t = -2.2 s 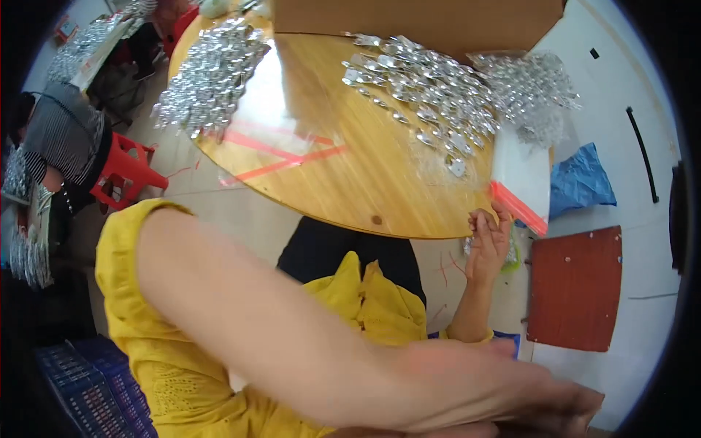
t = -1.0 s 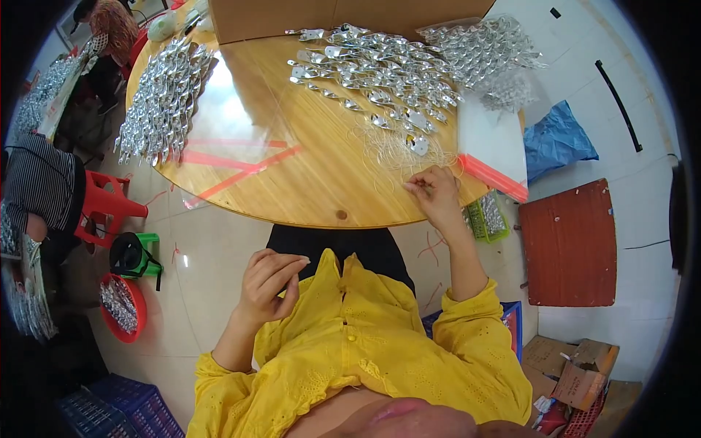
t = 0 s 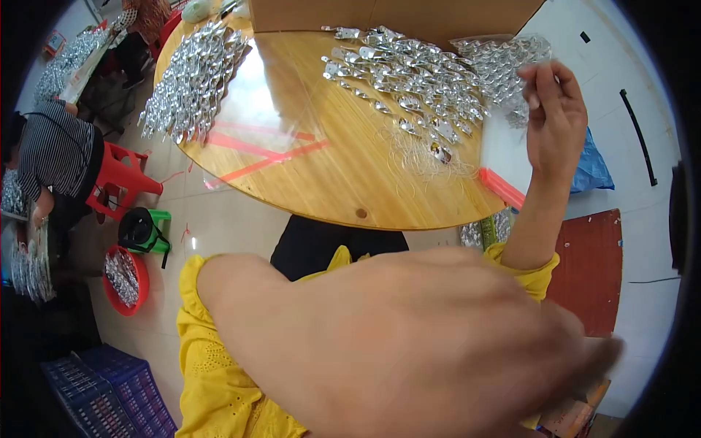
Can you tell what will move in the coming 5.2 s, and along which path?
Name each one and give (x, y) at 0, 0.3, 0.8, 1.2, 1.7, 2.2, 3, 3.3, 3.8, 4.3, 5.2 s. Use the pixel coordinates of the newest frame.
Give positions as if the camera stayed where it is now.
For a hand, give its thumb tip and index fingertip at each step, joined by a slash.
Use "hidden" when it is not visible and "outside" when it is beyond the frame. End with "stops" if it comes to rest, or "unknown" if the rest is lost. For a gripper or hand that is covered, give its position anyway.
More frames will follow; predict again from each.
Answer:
silver twisted metal spiral rod: hidden hidden hidden hidden (420, 16) (271, 253) (312, 246) (314, 247) (312, 254) (316, 268) (313, 252)
thin clear string: (515, 79) (470, 156) (505, 185) (472, 205) (452, 215) (392, 204) (335, 205) (336, 201) (332, 214) (347, 223) (358, 161)
left hand: outside/(545, 363) (483, 373)/(518, 328) (355, 149)/(371, 134) (430, 125)/(432, 118) (379, 24)/(392, 12) (253, 217)/(271, 212) (325, 210)/(338, 213) (329, 213)/(342, 211) (322, 210)/(343, 206) (346, 218)/(359, 206) (352, 146)/(354, 158)
right hand: (559, 87)/(552, 78) (498, 149)/(497, 143) (526, 187)/(523, 178) (492, 204)/(488, 198) (472, 214)/(466, 208) (414, 197)/(408, 189) (347, 215)/(350, 210) (347, 213)/(350, 212) (344, 216)/(363, 169) (354, 226)/(366, 172) (381, 166)/(382, 161)

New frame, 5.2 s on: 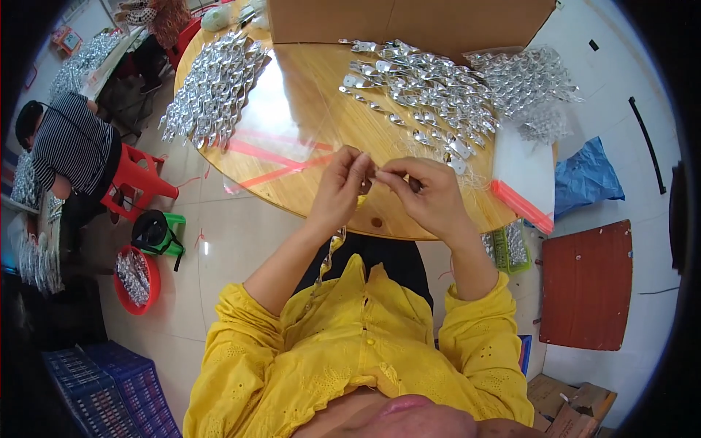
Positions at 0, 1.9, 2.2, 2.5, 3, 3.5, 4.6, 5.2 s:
silver twisted metal spiral rod: (326, 261) (330, 263) (330, 265) (327, 262) (325, 264) (328, 259) (281, 241) (288, 255)
thin clear string: (371, 173) (376, 162) (380, 171) (368, 172) (390, 179) (390, 190) (381, 176) (362, 195)
left hand: (366, 158)/(367, 169) (376, 156)/(378, 162) (381, 168)/(381, 176) (370, 167)/(372, 174) (385, 182)/(388, 185) (389, 189)/(395, 200) (372, 196)/(382, 174) (360, 205)/(369, 209)
right hand: (394, 177)/(395, 172) (461, 239)/(489, 251) outside/(519, 404) (484, 414)/(493, 386) (399, 182)/(397, 170) (398, 191)/(400, 188) (399, 205)/(427, 205) (380, 216)/(365, 200)

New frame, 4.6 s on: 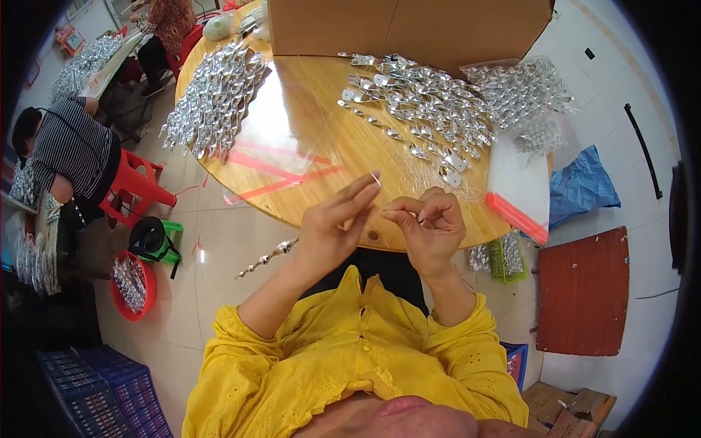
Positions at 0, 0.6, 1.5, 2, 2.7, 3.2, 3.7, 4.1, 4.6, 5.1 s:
silver twisted metal spiral rod: (279, 251) (286, 264) (296, 282) (294, 288) (226, 301) (258, 254) (202, 100) hidden hidden hidden
thin clear string: (378, 188) (360, 207) (350, 231) (357, 256) (291, 234) (314, 177) hidden hidden hidden hidden
left hand: (369, 208)/(379, 186) (357, 217)/(366, 220) (342, 231)/(349, 238) (307, 264)/(310, 282) (231, 279)/(236, 288) (242, 296)/(249, 284) (194, 89)/(193, 82) (223, 88)/(215, 65) (333, 164)/(321, 133) unknown
right hand: (395, 217)/(422, 217) (377, 228)/(362, 212) (370, 235)/(370, 231) (409, 200)/(402, 202) (405, 148)/(403, 149) (361, 127)/(350, 123) (377, 239)/(370, 201) (371, 242)/(367, 200) (373, 204)/(376, 164) (371, 196)/(377, 163)

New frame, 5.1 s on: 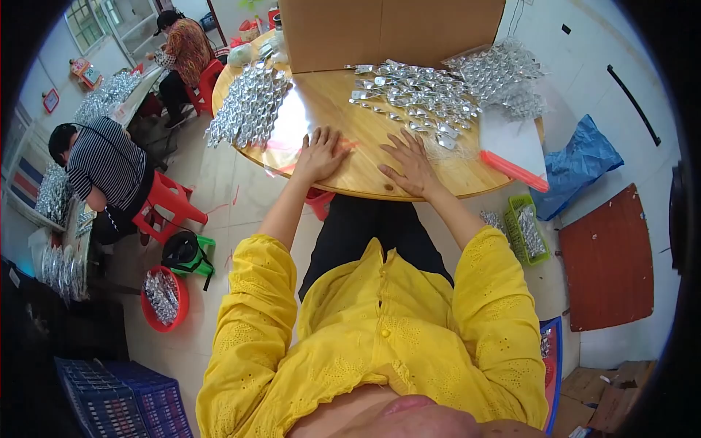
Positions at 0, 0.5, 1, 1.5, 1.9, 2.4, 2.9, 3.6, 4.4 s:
thin clear string: hidden hidden hidden (466, 162) (491, 193) (480, 189) (456, 102) (421, 147) (423, 163)
right hand: (385, 170)/(386, 144) (387, 170)/(390, 152) (389, 172)/(393, 156) (473, 167)/(475, 164) (496, 197)/(500, 201) (490, 193)/(487, 196) (466, 87)/(462, 92) (429, 151)/(426, 151) (424, 170)/(428, 170)

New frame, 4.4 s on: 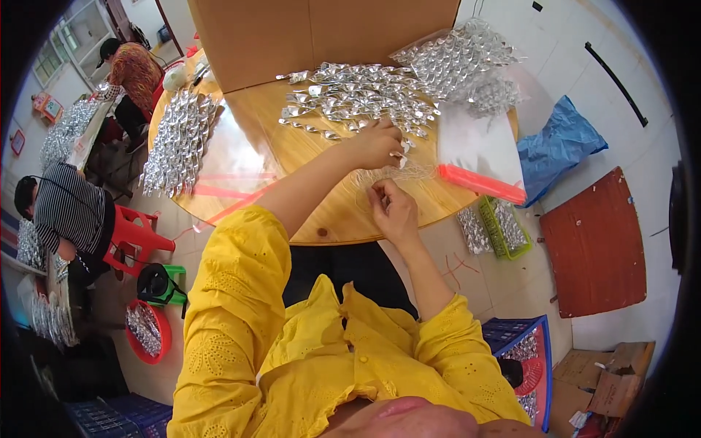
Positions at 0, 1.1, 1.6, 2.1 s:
silver twisted metal spiral rod: (331, 135) (269, 7) (277, 37) (200, 282)
thin clear string: (371, 186) (385, 180) (393, 183) (397, 182)
left hand: (397, 163)/(402, 154) outside (214, 12)/(206, 14) (197, 227)/(196, 219)
right hand: (372, 194)/(377, 193) (393, 185)/(396, 183) (404, 177)/(405, 176) (404, 179)/(404, 177)

